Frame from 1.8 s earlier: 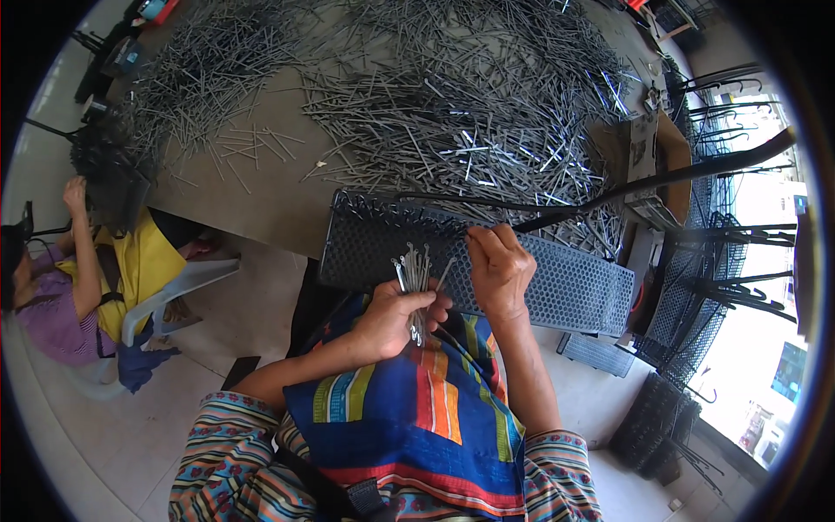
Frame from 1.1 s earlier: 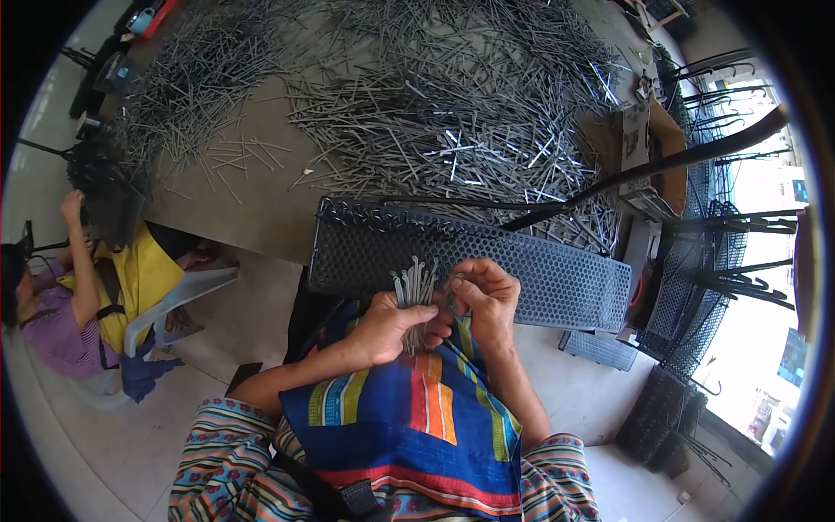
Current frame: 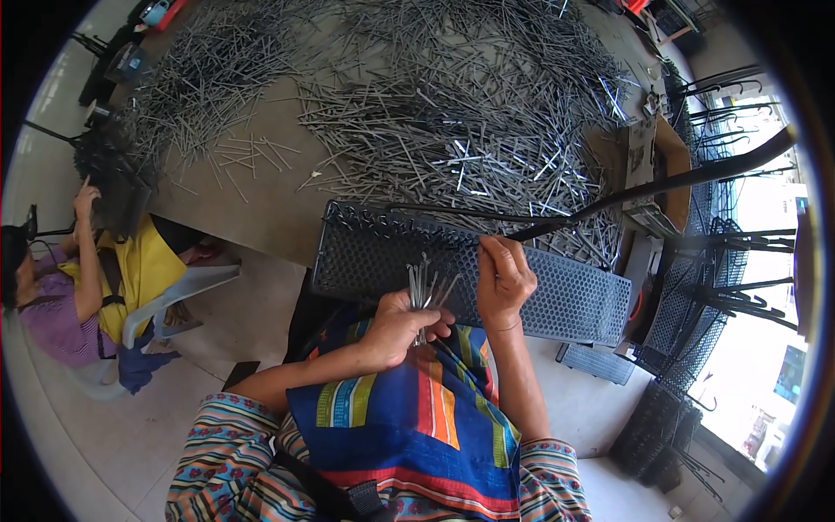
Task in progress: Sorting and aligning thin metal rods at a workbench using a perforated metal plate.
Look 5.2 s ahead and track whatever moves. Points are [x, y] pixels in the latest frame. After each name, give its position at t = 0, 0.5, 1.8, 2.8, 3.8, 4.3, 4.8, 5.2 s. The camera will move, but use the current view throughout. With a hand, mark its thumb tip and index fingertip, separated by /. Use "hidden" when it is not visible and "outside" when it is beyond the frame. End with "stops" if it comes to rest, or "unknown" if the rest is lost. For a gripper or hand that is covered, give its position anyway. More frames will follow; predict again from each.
bundle of thin metal rods: [421, 296] [420, 297] [424, 296] [424, 296] [430, 295] [427, 297] [421, 303] [402, 299]
left hand: [437, 313]/[447, 305] [438, 313]/[443, 308] [438, 312]/[445, 307] [441, 311]/[447, 306] [446, 311]/[451, 309] [444, 311]/[451, 306] [438, 315]/[446, 308] [418, 305]/[423, 301]
right hand: [489, 249]/[489, 243] [488, 246]/[488, 238] [513, 245]/[519, 247] [479, 253]/[485, 252] [485, 252]/[484, 244] [484, 259]/[484, 250] [452, 290]/[457, 283] [508, 266]/[513, 267]

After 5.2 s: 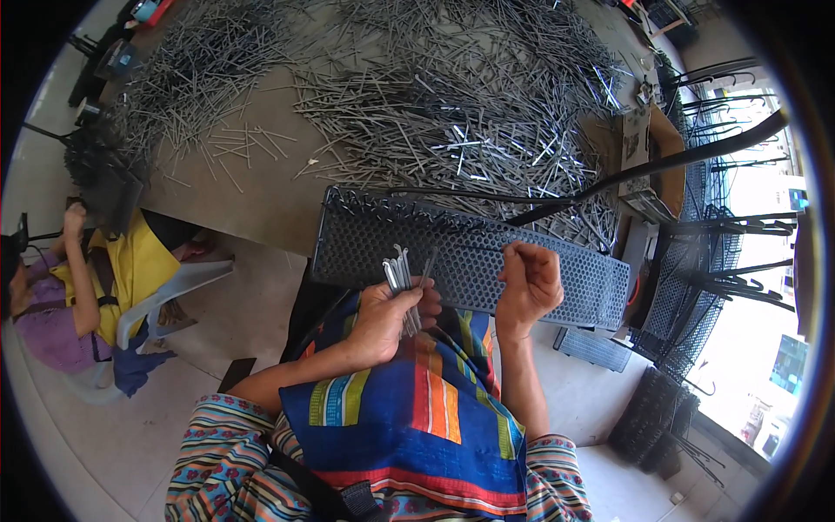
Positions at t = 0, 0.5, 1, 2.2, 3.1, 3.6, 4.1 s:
bundle of thin metal rods: [404, 286] [397, 287] [393, 289] [386, 291] [343, 310] [314, 286] [309, 283]
left hand: [421, 291]/[426, 287] [419, 297]/[419, 288] [415, 299]/[418, 293] [404, 301]/[410, 294] [360, 323]/[369, 318] [328, 291]/[337, 285] [325, 289]/[334, 284]
right hand: [511, 249]/[516, 249] [489, 235]/[493, 235] [480, 227]/[482, 221] [452, 271]/[456, 259] [397, 240]/[402, 222] [360, 206]/[362, 198] [338, 208]/[336, 202]

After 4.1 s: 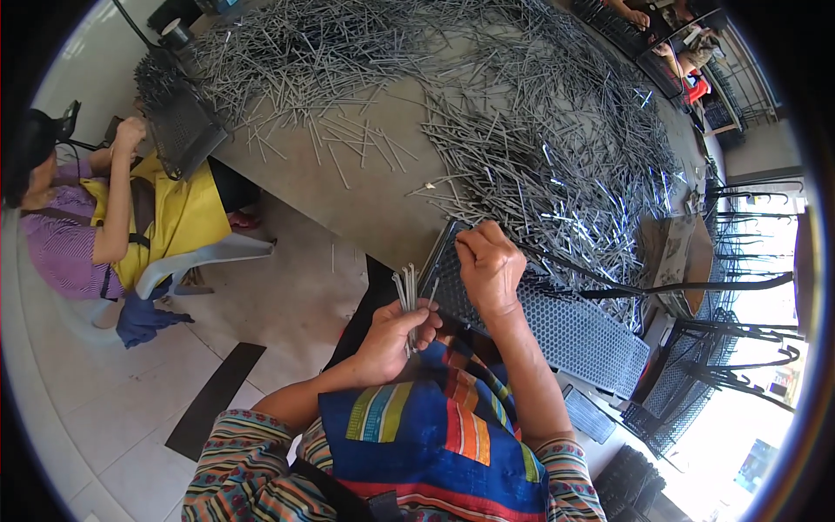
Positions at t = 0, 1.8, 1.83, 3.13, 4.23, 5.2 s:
bundle of thin metal rods: [410, 301] [421, 306] [421, 305] [426, 321] [428, 313] [425, 308]
left hand: [426, 311]/[434, 309] [434, 316]/[442, 305] [434, 315]/[442, 304] [437, 328]/[444, 323] [439, 318]/[448, 325] [435, 318]/[446, 314]
right hand: [465, 242]/[466, 237] [500, 253]/[503, 252] [499, 253]/[501, 252] [473, 246]/[475, 242] [465, 311]/[469, 307] [487, 245]/[491, 244]

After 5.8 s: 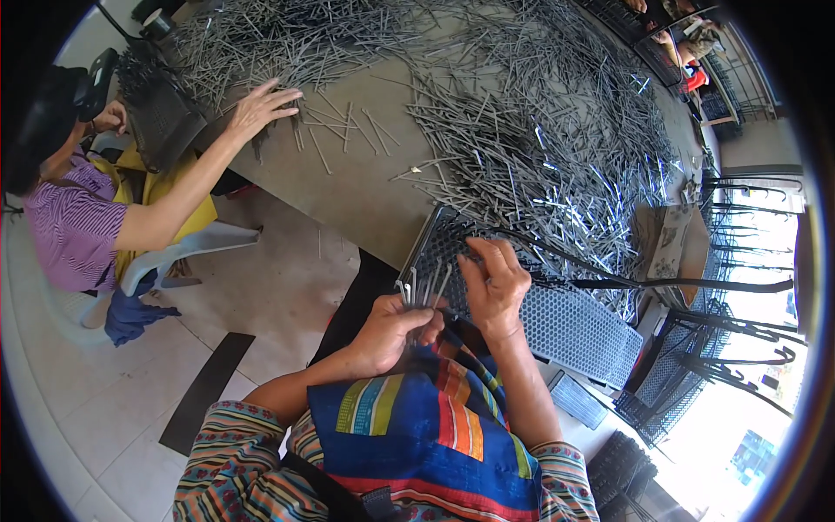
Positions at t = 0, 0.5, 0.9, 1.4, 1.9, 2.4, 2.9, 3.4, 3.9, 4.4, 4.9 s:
bundle of thin metal rods: [419, 299] [416, 298] [414, 300] [419, 298] [436, 309] [431, 302] [428, 303] [430, 305] [432, 305] [444, 309] [435, 308]
left hand: [431, 311]/[443, 306] [427, 308]/[437, 296] [423, 309]/[432, 302] [425, 305]/[437, 298] [441, 314]/[456, 310] [438, 311]/[448, 302] [439, 311]/[447, 303] [440, 314]/[451, 306] [442, 312]/[452, 307] [455, 315]/[468, 311] [443, 312]/[454, 303]
right hand: [465, 260]/[469, 246] [506, 250]/[513, 249] [478, 245]/[481, 242] [477, 245]/[476, 237] [472, 274]/[472, 268] [503, 245]/[508, 248] [481, 250]/[482, 244] [483, 253]/[483, 244] [481, 257]/[481, 248] [483, 288]/[484, 282] [508, 257]/[514, 257]

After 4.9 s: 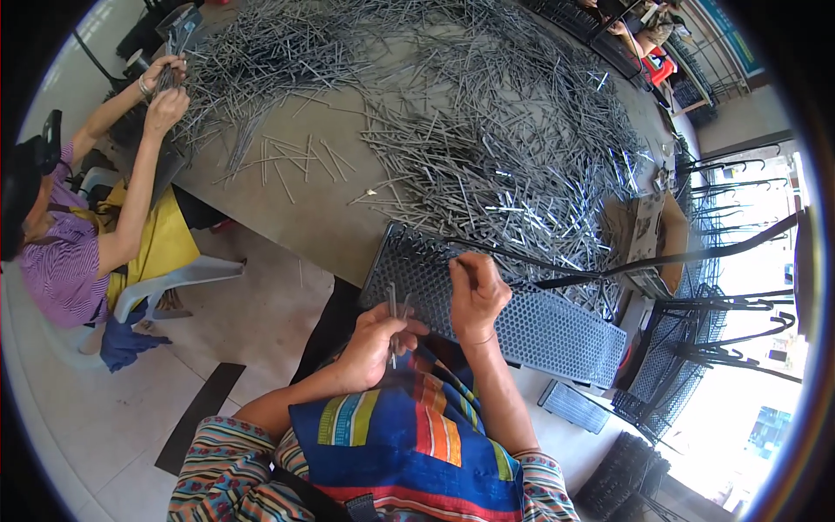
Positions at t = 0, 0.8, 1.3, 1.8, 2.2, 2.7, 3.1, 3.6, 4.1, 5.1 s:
bundle of thin metal rods: [395, 320] [400, 315] [402, 312] [406, 310] [412, 304] [412, 313] [416, 316] [417, 317] [425, 316] [406, 315]
left hand: [402, 323]/[413, 313] [410, 315]/[417, 314] [410, 317]/[420, 307] [409, 314]/[415, 313] [413, 311]/[416, 312] [417, 314]/[423, 314] [420, 316]/[427, 319] [423, 318]/[430, 322] [425, 322]/[432, 329] [411, 315]/[418, 314]
right hand: [457, 263]/[462, 262] [432, 291]/[436, 282] [474, 268]/[478, 268] [459, 265]/[462, 263] [447, 276]/[446, 269] [429, 306]/[434, 299] [433, 312]/[435, 303] [436, 309]/[440, 301] [440, 312]/[442, 308] [484, 288]/[490, 290]

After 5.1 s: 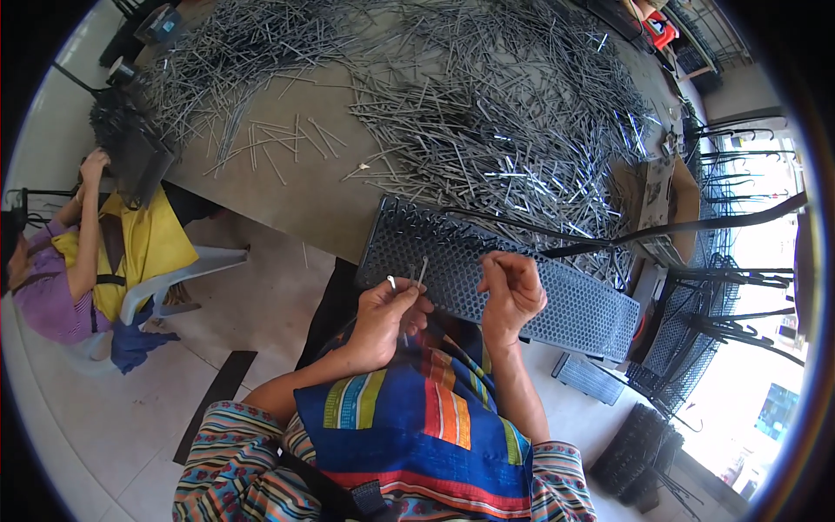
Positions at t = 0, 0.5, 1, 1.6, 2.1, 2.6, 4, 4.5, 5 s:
bundle of thin metal rods: [407, 292] [414, 289] [413, 286] [418, 298] [421, 294] [423, 292] [424, 297] [433, 297] [493, 269]
left hand: [413, 291]/[420, 291] [421, 293]/[431, 288] [418, 288]/[427, 282] [427, 293]/[439, 284] [430, 292]/[442, 285] [437, 293]/[450, 287] [429, 306]/[445, 298] [438, 306]/[456, 304] [445, 298]/[453, 292]
right hand: [487, 260]/[494, 262] [454, 243]/[454, 235] [454, 240]/[455, 232] [495, 246]/[501, 243] [480, 237]/[482, 237] [458, 264]/[462, 251] [481, 243]/[483, 243] [469, 258]/[470, 251] [500, 266]/[502, 265]

